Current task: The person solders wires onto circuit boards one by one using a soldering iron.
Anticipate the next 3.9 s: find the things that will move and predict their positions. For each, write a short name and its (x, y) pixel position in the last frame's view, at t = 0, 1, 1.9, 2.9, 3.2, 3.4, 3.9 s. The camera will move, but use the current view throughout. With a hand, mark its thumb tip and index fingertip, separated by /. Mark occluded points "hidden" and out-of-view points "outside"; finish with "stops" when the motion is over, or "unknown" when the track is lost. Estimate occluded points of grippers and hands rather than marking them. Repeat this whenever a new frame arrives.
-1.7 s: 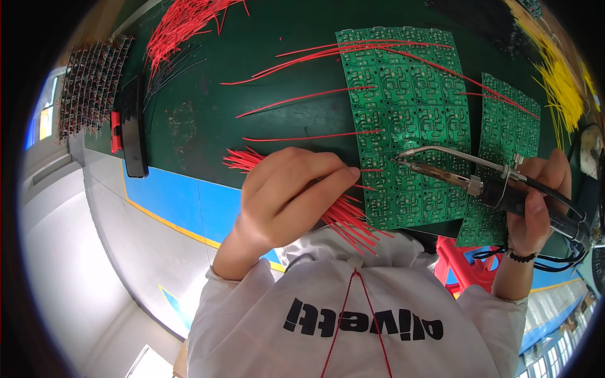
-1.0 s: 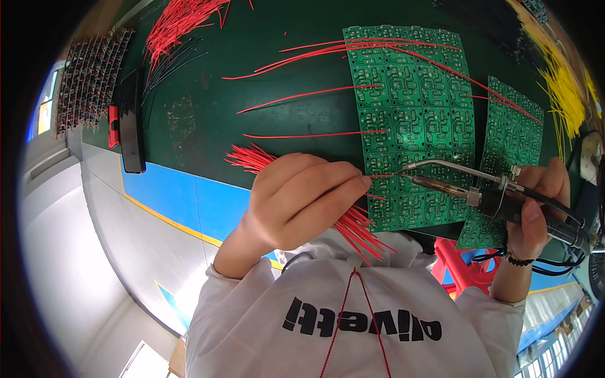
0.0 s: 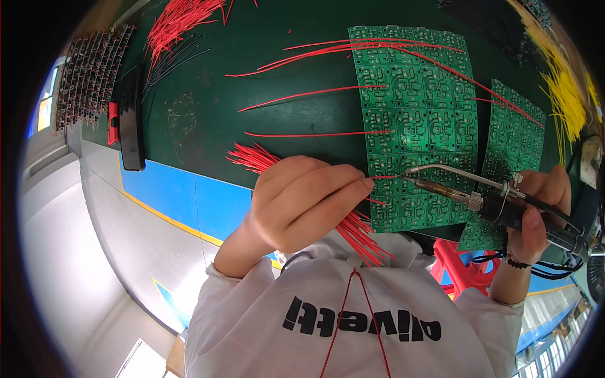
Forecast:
soldering iron with solder feed tube: (500, 210) (498, 210) (497, 211) (494, 220) (502, 220) (499, 219) (495, 224)
left hand: (347, 186)/(357, 180) (358, 188)/(356, 182) (358, 193)/(357, 184) (359, 193)/(362, 182) stops
right hand: (528, 212)/(541, 201) (525, 214)/(539, 203) (524, 215)/(540, 205) (520, 234)/(538, 219) (528, 242)/(543, 217) (517, 247)/(542, 220) (518, 244)/(540, 225)

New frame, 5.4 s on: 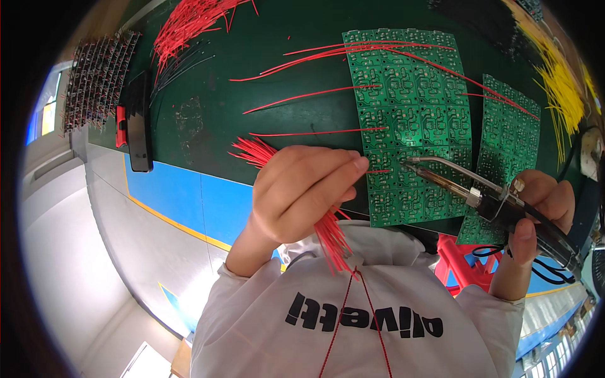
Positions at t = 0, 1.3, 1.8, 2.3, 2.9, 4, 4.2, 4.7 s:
soldering iron with solder feed tube: (497, 210) (519, 176) (512, 176) (512, 172) (511, 179) (502, 200) stops
bundle of red wires: (301, 194) (233, 354) outside outside outside (304, 304) (175, 290) (173, 166)
left hand: (358, 183)/(355, 161) (277, 355)/(234, 363) outside outside outside outside/(282, 373) (159, 288)/(149, 280) (163, 162)/(182, 148)
right hand: (517, 226)/(540, 213) (536, 175)/(544, 179) (535, 182)/(546, 188) (536, 174)/(545, 183) (531, 181)/(544, 191) (519, 196)/(539, 210) unknown

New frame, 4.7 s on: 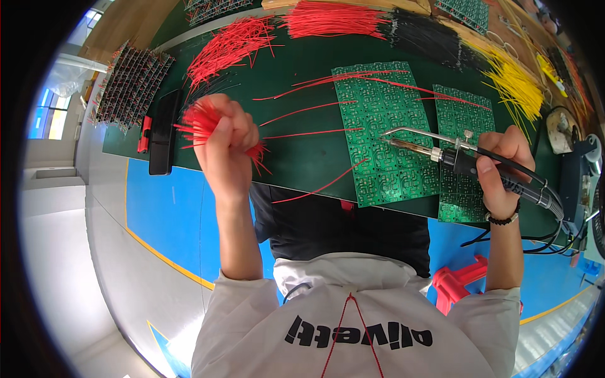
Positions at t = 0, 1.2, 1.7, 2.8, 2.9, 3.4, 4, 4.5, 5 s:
soldering iron with solder feed tube: (464, 163) (469, 208) (469, 212) (480, 210) (492, 210) (514, 90) (463, 89) (459, 90) (455, 90)
bundle of red wires: (216, 130) (330, 215) (334, 218) (321, 210) (306, 206) (252, 76) (324, 88) (330, 96) (330, 96)
single red wire: hidden (366, 194) (369, 195) (359, 194) (325, 199) stops
left hand: (210, 124)/(224, 121) (347, 198)/(343, 194) (348, 200)/(346, 194) (345, 189)/(345, 187) (327, 181)/(328, 179) (286, 69)/(294, 61) (347, 92)/(347, 82) (351, 100)/(351, 86) (350, 99)/(351, 85)
right hand: (477, 158)/(499, 163) (496, 193)/(492, 199) (493, 198)/(493, 204) (506, 198)/(504, 204) (520, 197)/(516, 203) (532, 75)/(529, 80) (471, 69)/(475, 79) (470, 70)/(474, 82) (466, 71)/(471, 82)

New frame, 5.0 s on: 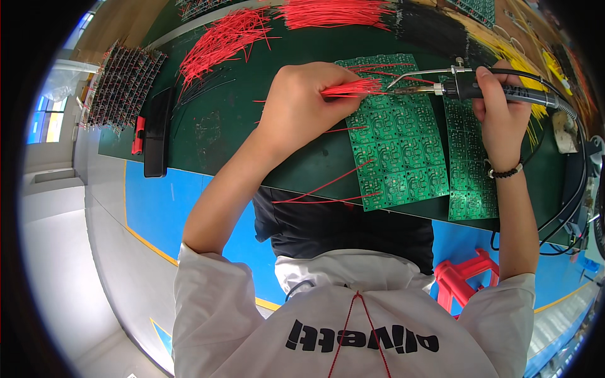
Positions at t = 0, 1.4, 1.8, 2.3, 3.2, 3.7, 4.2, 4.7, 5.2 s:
soldering iron with solder feed tube: (467, 88) (493, 88) (491, 90) (489, 96) (486, 98) (493, 98) (485, 101) stops
bundle of red wires: (333, 92) (351, 61) (344, 81) (352, 93) (352, 92) (353, 92) (354, 93) (351, 81) (352, 96)
left hand: (354, 95)/(355, 80) (370, 74)/(371, 69) (370, 87)/(374, 79) (369, 97)/(377, 87) (368, 96)/(376, 88) (368, 95)/(375, 87) (369, 97)/(374, 88) (370, 87)/(375, 70) (373, 102)/(383, 87)
right hand: (479, 68)/(483, 80) (506, 70)/(508, 81) (504, 71)/(507, 85) (502, 74)/(505, 83) (499, 78)/(502, 88) (505, 80)/(508, 95) (496, 83)/(503, 98) (504, 83)/(509, 96) (500, 77)/(502, 94)

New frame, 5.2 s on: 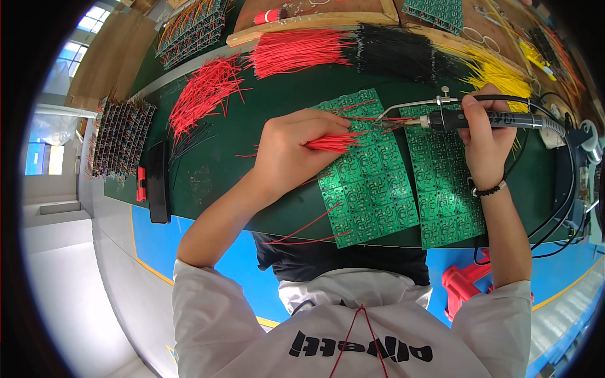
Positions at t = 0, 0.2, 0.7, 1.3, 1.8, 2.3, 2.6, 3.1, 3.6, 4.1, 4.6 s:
soldering iron with solder feed tube: (452, 120) (451, 120) (451, 120) (447, 121) (444, 123) (452, 116) (458, 116) (464, 110) (474, 116) (472, 111) (463, 116)
bundle of red wires: (319, 144) (323, 146) (317, 142) (318, 141) (317, 142) (320, 140) (304, 128) (253, 91) (216, 61) (336, 136) (308, 156)
green circuit board panel: (363, 168) (363, 168) (363, 168) (363, 168) (363, 168) (363, 168) (363, 168) (363, 168) (363, 168) (364, 168) (344, 177)
single red wire: (307, 226) (307, 226) (307, 226) (307, 226) (307, 226) (307, 226) (307, 226) (307, 226) (307, 226) (307, 226) (297, 241)
single red wire: (308, 243) (308, 243) (308, 243) (308, 243) (308, 243) (308, 243) (308, 243) (308, 243) (308, 243) (308, 243) (300, 256)
left hand: (339, 145)/(346, 130) (337, 146)/(343, 131) (335, 140)/(341, 130) (336, 141)/(341, 131) (335, 142)/(340, 132) (336, 140)/(341, 130) (315, 116)/(324, 118) (258, 88)/(262, 78) (233, 55)/(243, 55) (351, 129)/(354, 122) (327, 147)/(325, 138)
right hand: (463, 96)/(468, 112) (464, 97)/(469, 107) (463, 97)/(469, 112) (457, 97)/(463, 110) (455, 98)/(460, 113) (462, 93)/(472, 110) (443, 104)/(453, 116) (450, 97)/(458, 110) (466, 95)/(473, 110) (488, 92)/(490, 104) (479, 91)/(481, 108)

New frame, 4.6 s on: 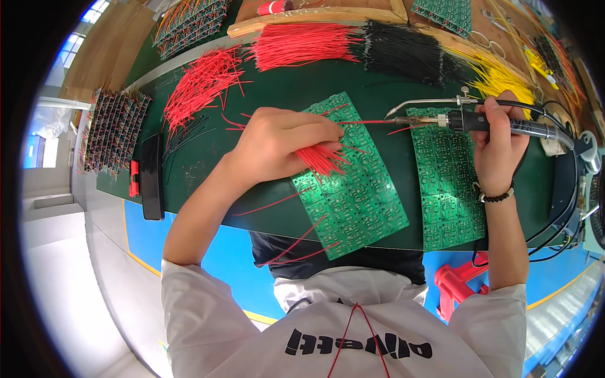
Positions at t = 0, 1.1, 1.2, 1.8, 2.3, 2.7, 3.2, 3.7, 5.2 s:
soldering iron with solder feed tube: (471, 121) (453, 140) (452, 140) (449, 141) (456, 133) (458, 130) (460, 127) (431, 153) (415, 176)
bundle of red wires: (310, 154) (313, 158) (313, 158) (313, 159) (313, 156) (295, 125) (182, 186) (267, 200) (282, 211)
green circuit board panel: (347, 177) (327, 185) stops
single red wire: (298, 242) (269, 233) (270, 233) (270, 234) (269, 233) (265, 236) (257, 242) hidden hidden
single red wire: (301, 258) (267, 250) (268, 250) (268, 252) (268, 251) (265, 250) stops
left hand: (330, 145)/(329, 136) (328, 145)/(324, 142) (328, 146)/(324, 142) (327, 146)/(322, 144) (325, 144)/(318, 143) (319, 120)/(320, 118) (204, 171)/(202, 166) (285, 197)/(265, 185) (291, 189)/(289, 184)
right hand: (489, 98)/(489, 114) (466, 116)/(476, 132) (465, 117)/(475, 132) (462, 119)/(469, 131) (471, 108)/(474, 119) (470, 106)/(476, 122) (475, 103)/(479, 119) (446, 125)/(455, 140) (432, 158)/(447, 158)

